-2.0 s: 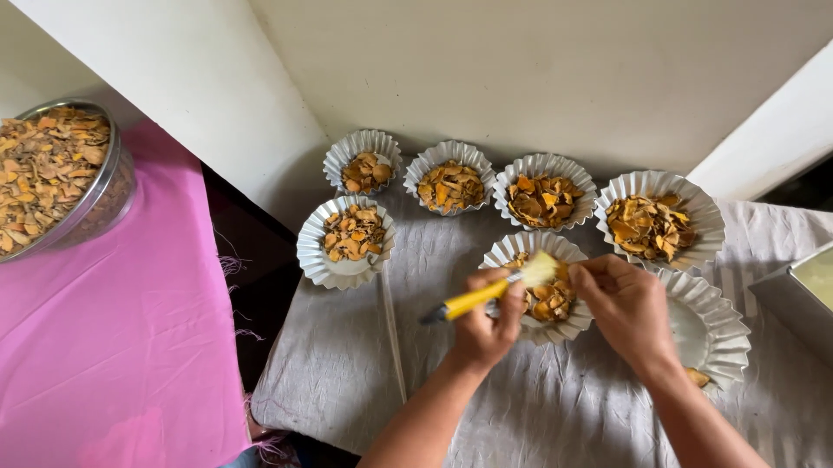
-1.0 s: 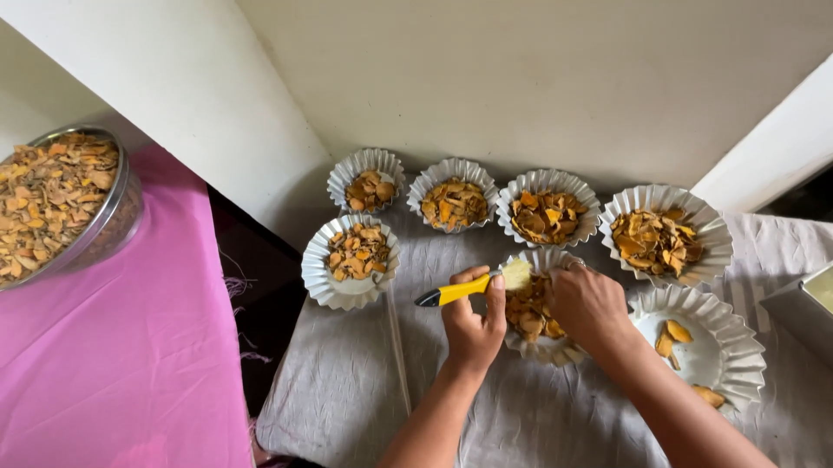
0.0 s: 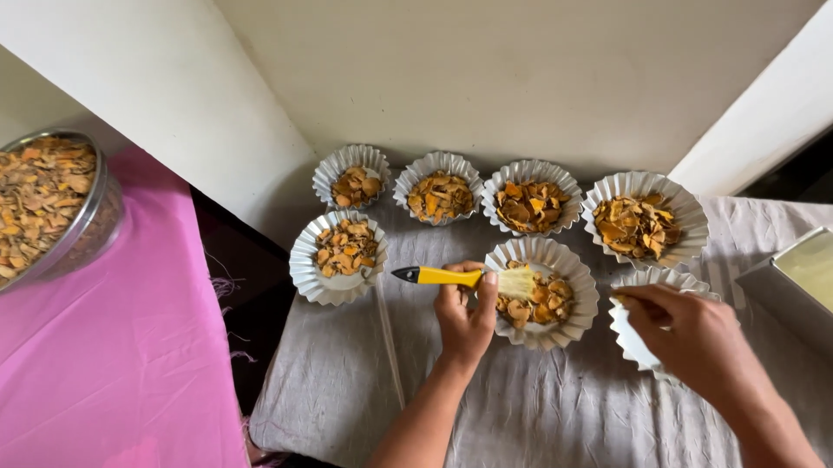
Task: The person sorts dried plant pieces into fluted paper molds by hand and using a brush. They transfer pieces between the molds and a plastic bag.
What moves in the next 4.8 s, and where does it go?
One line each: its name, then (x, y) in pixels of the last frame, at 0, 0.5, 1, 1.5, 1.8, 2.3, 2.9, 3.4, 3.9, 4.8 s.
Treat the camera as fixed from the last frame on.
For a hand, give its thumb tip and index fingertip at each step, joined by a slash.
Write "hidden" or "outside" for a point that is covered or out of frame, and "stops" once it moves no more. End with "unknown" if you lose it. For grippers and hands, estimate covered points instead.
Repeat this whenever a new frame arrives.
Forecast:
yellow-handled brush: (465, 278) (448, 274) (458, 275) (460, 285) (484, 283) (460, 281) (463, 280) (477, 286) stops
left hand: (489, 278)/(483, 272) (474, 269)/(464, 260) (482, 270)/(470, 258) (487, 276)/(476, 264) (511, 282)/(500, 270) (488, 278)/(478, 266) (490, 276)/(475, 261) (501, 281)/(490, 268) (491, 275)/(480, 263) (498, 276)/(488, 265)
right hand: (634, 311)/(618, 292) (552, 287)/(552, 276) (528, 281)/(529, 275) (542, 269)/(536, 261) (558, 261)/(551, 251) (656, 324)/(643, 303) (518, 306)/(523, 301) (560, 274)/(556, 269) (658, 317)/(656, 302) (553, 269)/(548, 264)

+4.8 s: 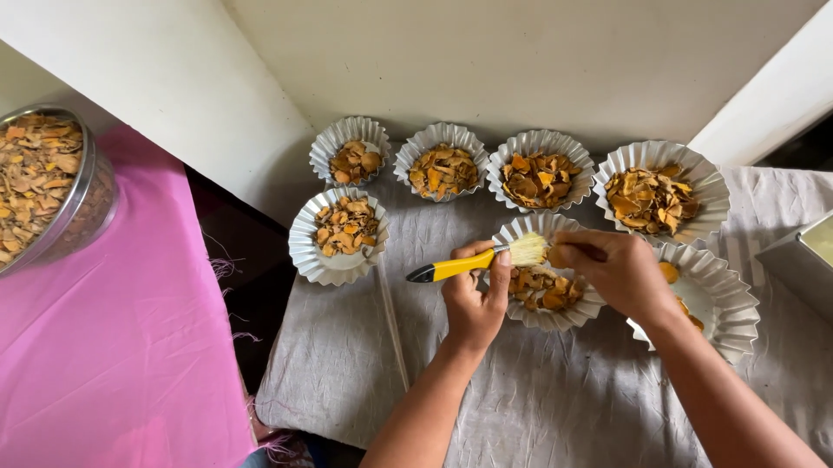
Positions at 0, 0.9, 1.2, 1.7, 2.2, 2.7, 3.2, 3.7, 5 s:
right hand: (563, 248)/(557, 242) (607, 297)/(616, 261) (552, 300)/(556, 288) (560, 264)/(556, 254) (661, 296)/(655, 280) (560, 290)/(562, 279) (548, 273)/(554, 263) (591, 254)/(583, 258) (555, 265)/(555, 258)

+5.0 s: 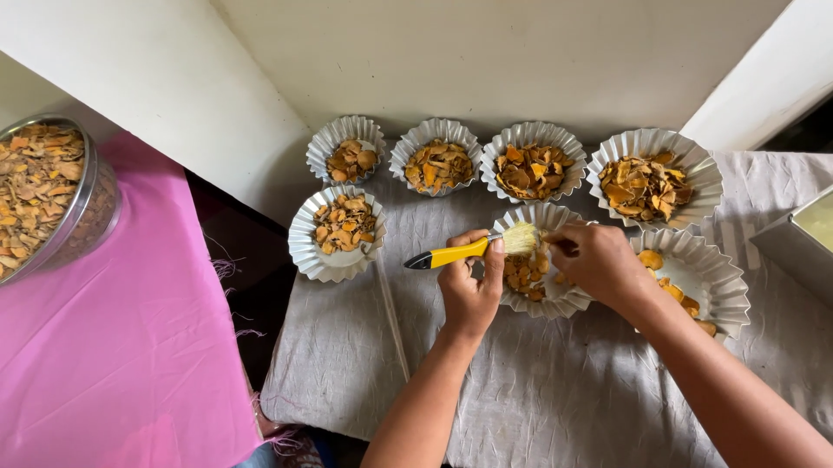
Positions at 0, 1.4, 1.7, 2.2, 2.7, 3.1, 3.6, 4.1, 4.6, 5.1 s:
right hand: (550, 253)/(549, 247) (585, 259)/(587, 227) (535, 276)/(538, 264) (544, 252)/(542, 248) (623, 258)/(624, 244) (623, 267)/(619, 253) (541, 262)/(541, 254) (554, 246)/(553, 240) (651, 287)/(645, 272) (530, 284)/(529, 263)

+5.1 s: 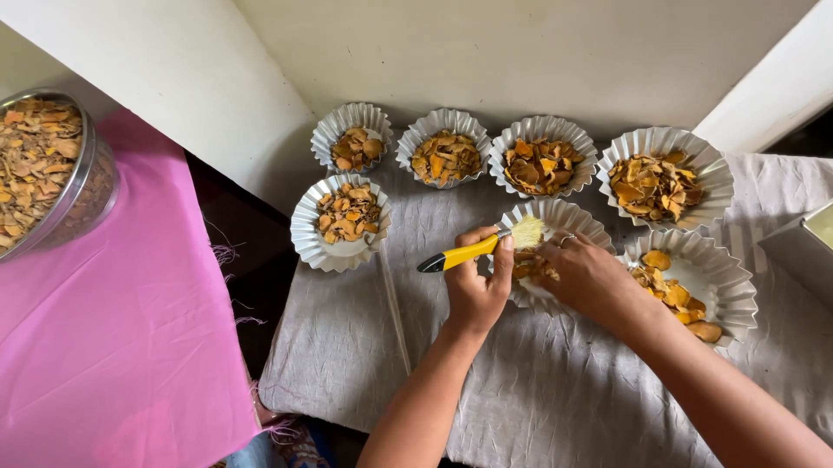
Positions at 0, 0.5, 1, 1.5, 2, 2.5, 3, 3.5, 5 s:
yellow-handled brush: (482, 247) (493, 250) (474, 242) (554, 257) (558, 247) (525, 236) (463, 223) (479, 230) (490, 232)
left hand: (510, 243)/(494, 227) (526, 251)/(512, 236) (504, 242)/(493, 229) (575, 274)/(570, 264) (578, 270)/(559, 268) (538, 253)/(525, 252) (490, 225)/(481, 213) (510, 231)/(501, 220) (513, 237)/(504, 224)
right hand: (536, 281)/(535, 259) (563, 244)/(556, 228) (617, 260)/(604, 237) (609, 263)/(603, 228) (599, 257)/(597, 246) (601, 256)/(596, 242) (530, 263)/(531, 244) (555, 247)/(554, 227) (612, 263)/(612, 237)

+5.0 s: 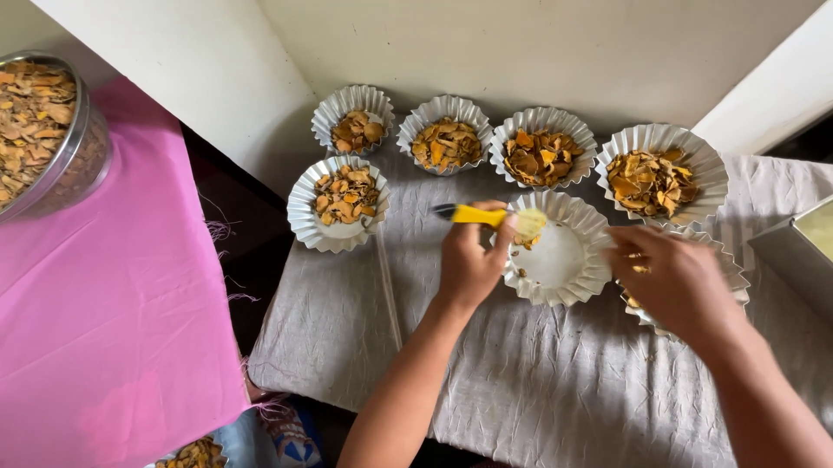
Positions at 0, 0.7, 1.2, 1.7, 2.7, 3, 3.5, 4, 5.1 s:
yellow-handled brush: (489, 217) (460, 212) (463, 220) (468, 224) (466, 215) (465, 215) (467, 220) (468, 218) (459, 215)
left hand: (512, 222)/(504, 210) (484, 210)/(474, 201) (491, 219)/(482, 205) (494, 225)/(490, 214) (490, 213)/(480, 200) (488, 212)/(478, 202) (494, 218)/(484, 204) (492, 219)/(486, 208) (483, 213)/(472, 202)
right hand: (607, 254)/(609, 229) (515, 260)/(528, 237) (545, 234)/(546, 225) (597, 241)/(586, 227) (527, 254)/(537, 238) (515, 246)/(527, 243) (545, 223)/(546, 221) (631, 274)/(657, 276) (522, 238)/(528, 239)

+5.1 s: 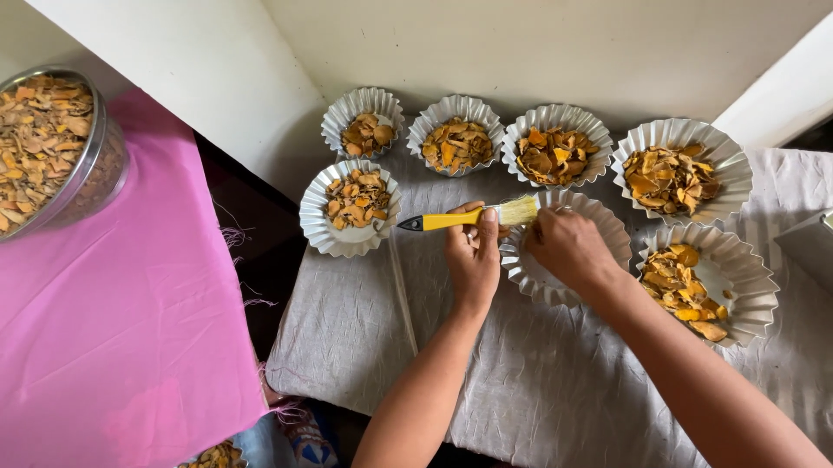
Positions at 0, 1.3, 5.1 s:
yellow-handled brush: (469, 217) (353, 166) (359, 188)
fluted silver mold: (707, 285) (712, 284) (535, 238)
left hand: (493, 215)/(481, 204) (365, 179)/(337, 177) (571, 321)/(567, 300)
right hand: (533, 238)/(539, 239) (729, 329)/(733, 310) unknown

